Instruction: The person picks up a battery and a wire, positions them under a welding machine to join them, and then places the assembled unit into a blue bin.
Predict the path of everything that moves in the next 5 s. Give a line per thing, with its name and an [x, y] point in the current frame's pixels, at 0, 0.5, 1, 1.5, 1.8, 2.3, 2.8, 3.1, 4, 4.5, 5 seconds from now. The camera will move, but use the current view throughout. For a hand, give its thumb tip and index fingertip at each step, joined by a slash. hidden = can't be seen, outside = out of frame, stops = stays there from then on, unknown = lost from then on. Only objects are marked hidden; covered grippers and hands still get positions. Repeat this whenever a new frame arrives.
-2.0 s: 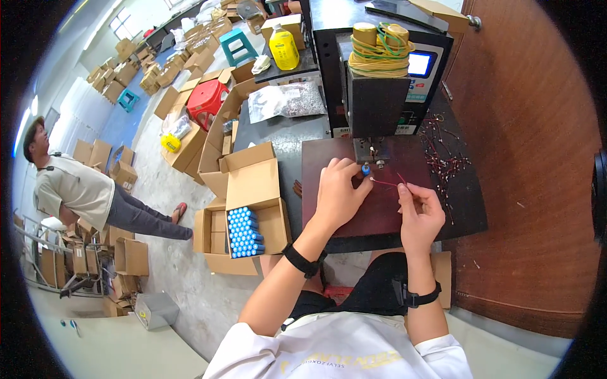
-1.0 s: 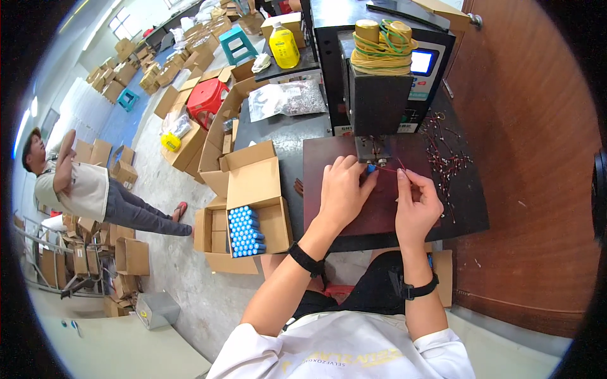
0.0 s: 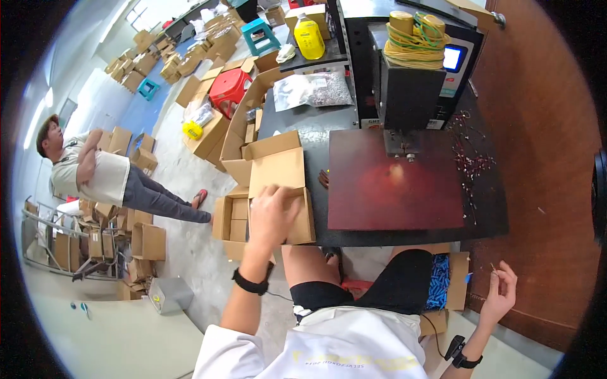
blue cylindrical battery: hidden hidden hidden [383, 172] [393, 165] stops
short red wire with metal tab: [494, 269] [455, 211] [431, 188] [434, 187] [431, 189] [427, 187] [426, 196] [415, 172] [414, 166] [411, 173] [407, 170]
left hand: [301, 201]/[297, 194] [284, 225]/[281, 222] [286, 221]/[280, 217] [384, 179]/[375, 169] [396, 171]/[387, 164] [399, 170]/[390, 163] [398, 170]/[386, 166] [397, 174]/[390, 167] stops
right hand: [498, 272]/[500, 271] [457, 219]/[458, 218] [434, 191]/[438, 186] [439, 190]/[440, 189] [437, 192]/[440, 190] [434, 190]/[437, 188] [435, 191]/[437, 194] [426, 167]/[426, 171] [425, 164]/[422, 167] [419, 178]/[427, 168] [410, 177]/[419, 171]

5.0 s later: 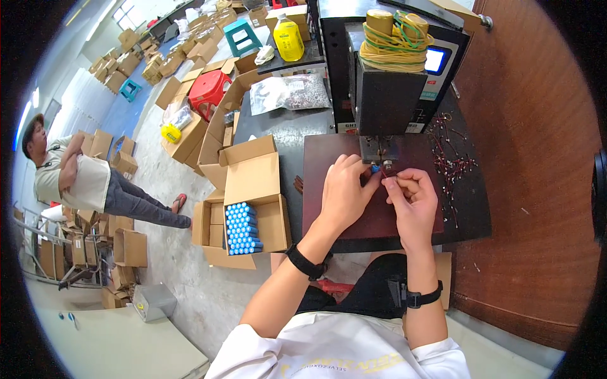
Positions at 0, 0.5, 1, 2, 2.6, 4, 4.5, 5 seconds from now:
blue cylindrical battery: [375, 169] [374, 167] [451, 263] hidden hidden hidden hidden hidden
short red wire with metal tab: [385, 174] [384, 173] [458, 268] hidden hidden hidden hidden hidden
short red wire with metal tab: hidden hidden hidden [443, 217] [432, 201] hidden hidden hidden
left hand: [376, 177]/[372, 170] [377, 176]/[367, 174] [361, 189]/[372, 177] [353, 187]/[364, 178] [347, 184]/[359, 177] [356, 186]/[366, 177] [358, 183]/[366, 176] [368, 191]/[373, 184]
right hand: [389, 181]/[398, 176] [387, 180]/[396, 175] [459, 268]/[464, 261] [451, 215]/[453, 215] [437, 205]/[439, 203] [413, 229]/[417, 230] [412, 225]/[416, 223] [452, 234]/[450, 237]

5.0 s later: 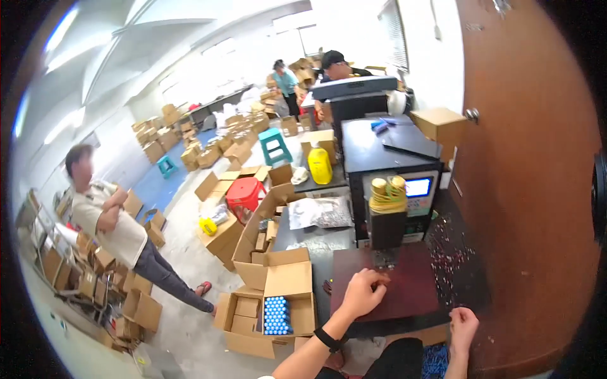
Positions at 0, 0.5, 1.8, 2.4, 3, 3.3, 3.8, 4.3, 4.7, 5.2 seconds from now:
blue cylindrical battery: hidden hidden [379, 274] [386, 267] [386, 268] [379, 271] [387, 267] [388, 266] [411, 287] hidden
short red wire with metal tab: hidden [447, 298] [418, 285] [413, 284] [423, 276] [403, 271] [396, 269] [397, 270] [424, 288] hidden
short red wire with metal tab: hidden hidden hidden hidden hidden [413, 272] [403, 269] [403, 269] [438, 282] [477, 336]
left hand: [382, 284]/[385, 279] [292, 294]/[288, 290] [377, 281]/[374, 272] [387, 274]/[379, 270] [387, 273]/[377, 270] [386, 273]/[379, 271] [388, 272]/[382, 270] [388, 273]/[383, 269] [386, 280]/[386, 274] [366, 274]/[368, 268]
right hand: [455, 310]/[454, 312] [454, 291]/[453, 293] [425, 290]/[428, 290] [422, 288]/[426, 288] [427, 283]/[429, 285] [412, 278]/[413, 280] [402, 275]/[402, 277] [401, 275]/[401, 276] [434, 290]/[434, 289] [476, 341]/[475, 340]

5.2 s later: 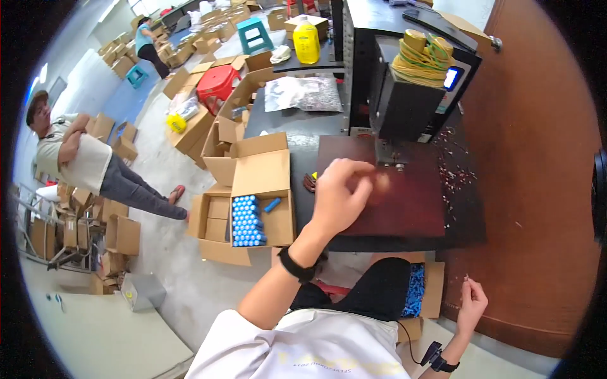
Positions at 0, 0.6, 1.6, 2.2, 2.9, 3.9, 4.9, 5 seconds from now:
blue cylindrical battery: [272, 205] hidden [381, 173] [384, 171] [373, 175] [383, 172] hidden hidden
short red wire with metal tab: [467, 279] [423, 216] hidden hidden [404, 182] [394, 175] hidden hidden
left hand: [357, 177]/[360, 169] [270, 208]/[270, 208] [382, 179]/[373, 172] [386, 177]/[377, 169] [384, 177]/[369, 173] [384, 182]/[377, 175] [360, 184]/[370, 177] [359, 184]/[369, 178]
right hand: [465, 283]/[464, 282] [426, 220]/[429, 222] [415, 199]/[417, 203] [415, 194]/[416, 199] [413, 188]/[408, 192] [401, 180]/[399, 183] [451, 215]/[452, 214] [453, 207]/[454, 207]

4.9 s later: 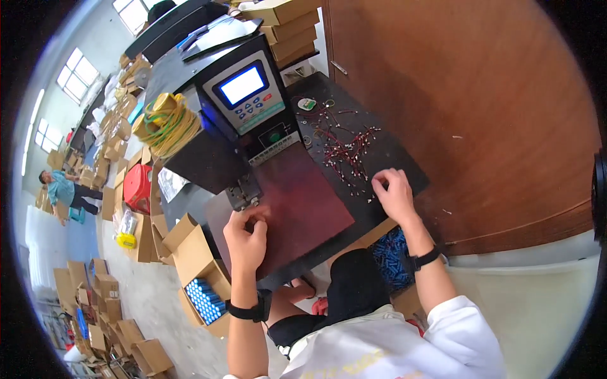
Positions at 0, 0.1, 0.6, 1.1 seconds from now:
right hand: [375, 183]/[377, 180] [374, 174]/[376, 172] [352, 160]/[357, 159] [328, 165]/[337, 158]

